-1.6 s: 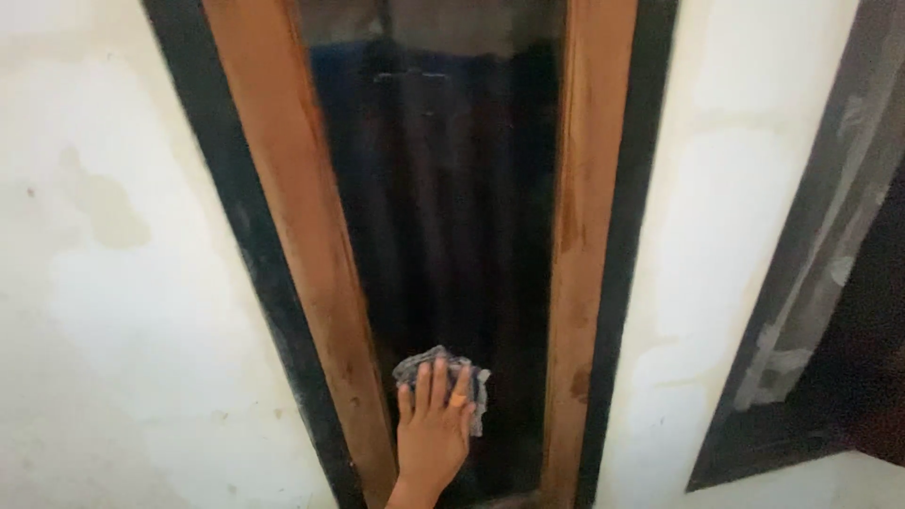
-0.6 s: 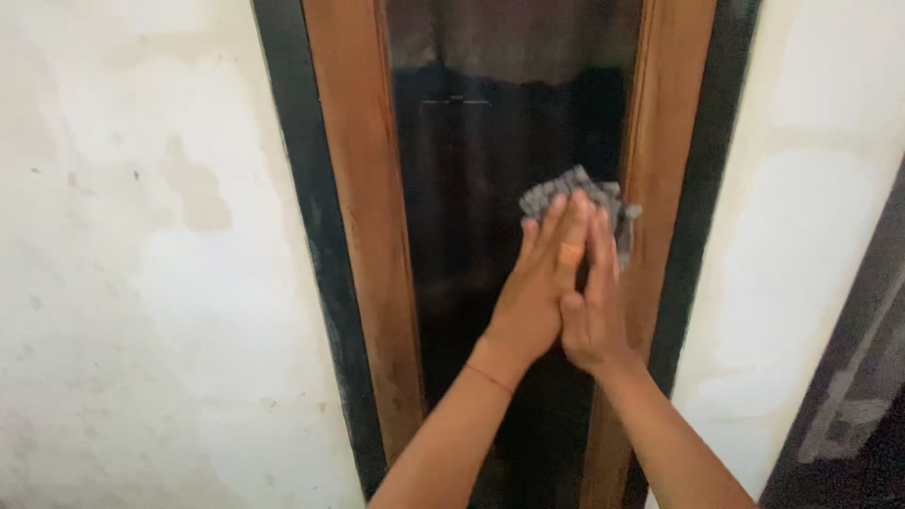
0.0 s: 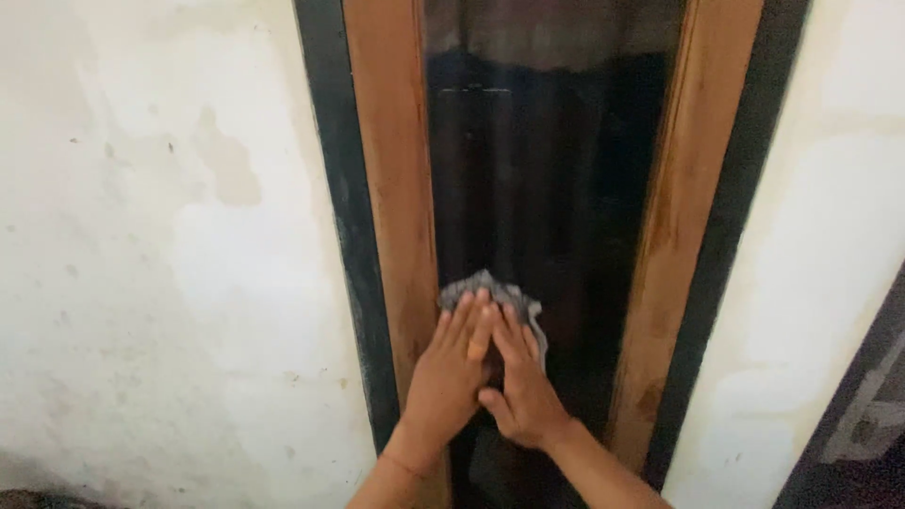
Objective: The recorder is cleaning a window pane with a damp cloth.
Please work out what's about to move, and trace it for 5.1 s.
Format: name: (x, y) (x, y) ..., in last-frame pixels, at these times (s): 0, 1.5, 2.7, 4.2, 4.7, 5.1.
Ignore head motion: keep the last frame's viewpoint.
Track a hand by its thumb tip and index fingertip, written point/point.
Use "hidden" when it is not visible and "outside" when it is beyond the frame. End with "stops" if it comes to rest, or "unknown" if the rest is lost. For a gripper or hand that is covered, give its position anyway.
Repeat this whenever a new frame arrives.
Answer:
grey checked cloth: (492, 317) (593, 247) (546, 347) (555, 315) (471, 331) (562, 294)
left hand: (481, 363)/(492, 307) (578, 293)/(599, 225) (445, 330)/(426, 289) (425, 339)/(410, 297) (433, 326)/(409, 279) (433, 327)/(411, 280)
right hand: (484, 387)/(498, 319) (567, 330)/(606, 249) (527, 372)/(528, 334) (528, 337)/(545, 300) (444, 353)/(444, 319) (536, 316)/(549, 281)

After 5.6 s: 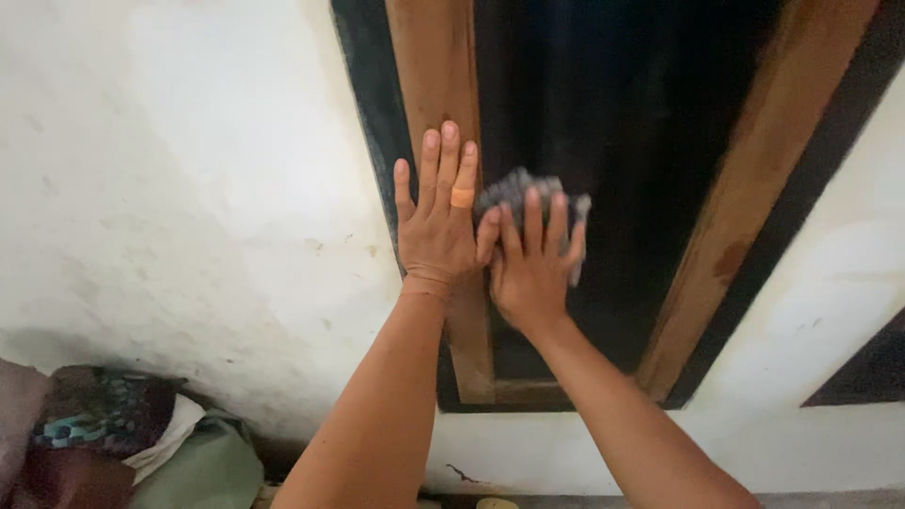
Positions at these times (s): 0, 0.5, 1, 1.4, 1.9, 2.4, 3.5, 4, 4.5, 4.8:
grey checked cloth: (533, 221) (652, 190) (533, 258) (663, 198) (535, 284) (651, 237) (643, 239) (521, 302) (638, 273) (616, 350)
left hand: (492, 200)/(466, 140) (480, 199)/(463, 143) (493, 197)/(462, 132) (493, 199)/(461, 131) stops
right hand: (497, 247)/(505, 205) (611, 219)/(639, 176) (501, 276)/(507, 241) (619, 223)/(654, 179) (506, 303)/(513, 271) (610, 258)/(643, 221) (608, 260)/(636, 223) (492, 319)/(497, 289) (601, 287)/(634, 255) (584, 355)/(626, 335)

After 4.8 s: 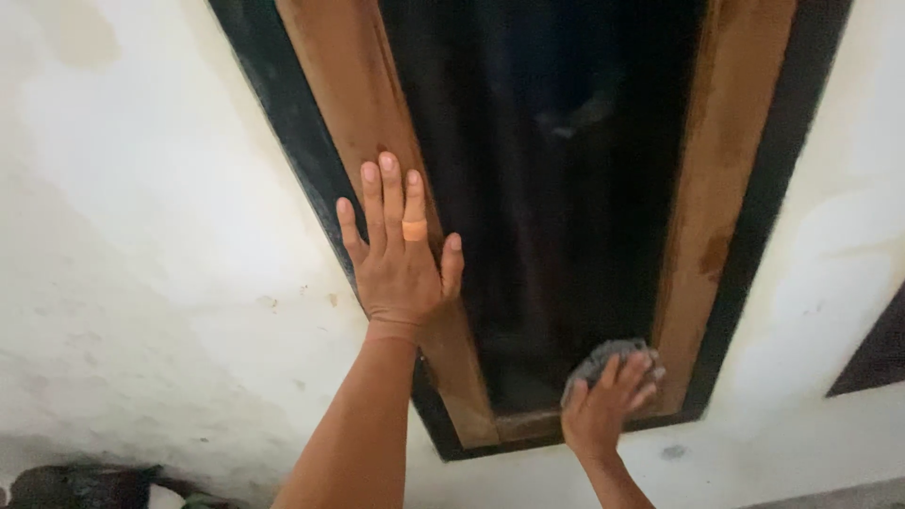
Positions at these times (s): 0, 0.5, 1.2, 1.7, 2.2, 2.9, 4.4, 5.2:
grey checked cloth: (612, 373) (630, 183) (616, 302) (524, 383) (542, 415) (507, 435) (475, 418) (395, 202)
left hand: (450, 231)/(410, 173) (449, 233)/(410, 171) (449, 224)/(403, 163) (449, 222)/(408, 162) (448, 223)/(407, 161) (453, 237)/(409, 180) (429, 272)/(408, 213) (287, 197)/(297, 144)
right hand: (581, 382)/(620, 356) (576, 221)/(614, 166) (580, 329)/(600, 294) (504, 413)/(495, 378) (562, 444)/(518, 424) (505, 460)/(499, 431) (472, 438)/(437, 422) (383, 229)/(338, 184)

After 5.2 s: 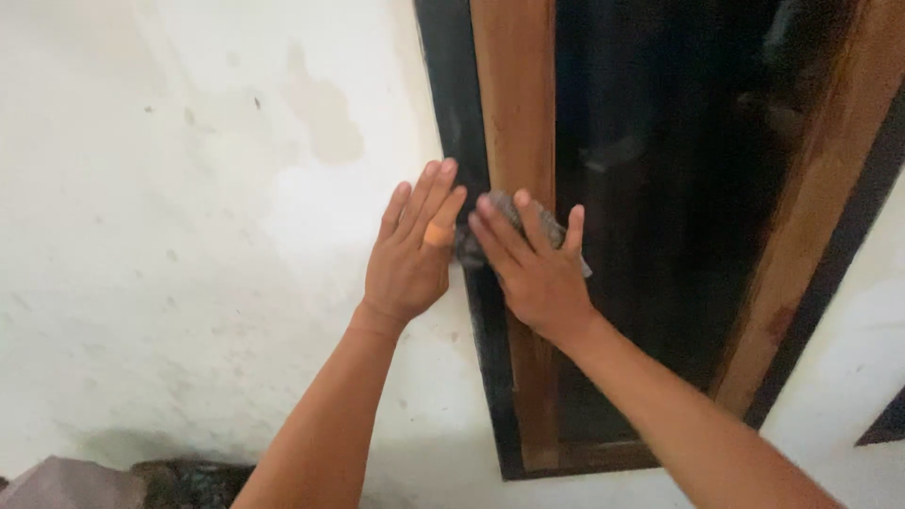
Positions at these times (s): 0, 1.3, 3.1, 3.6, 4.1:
grey checked cloth: (520, 235) hidden hidden (501, 245) (555, 372)
left hand: (441, 229)/(461, 188) (423, 263)/(426, 229) (425, 274)/(423, 234) (446, 285)/(438, 242) (472, 439)/(454, 373)

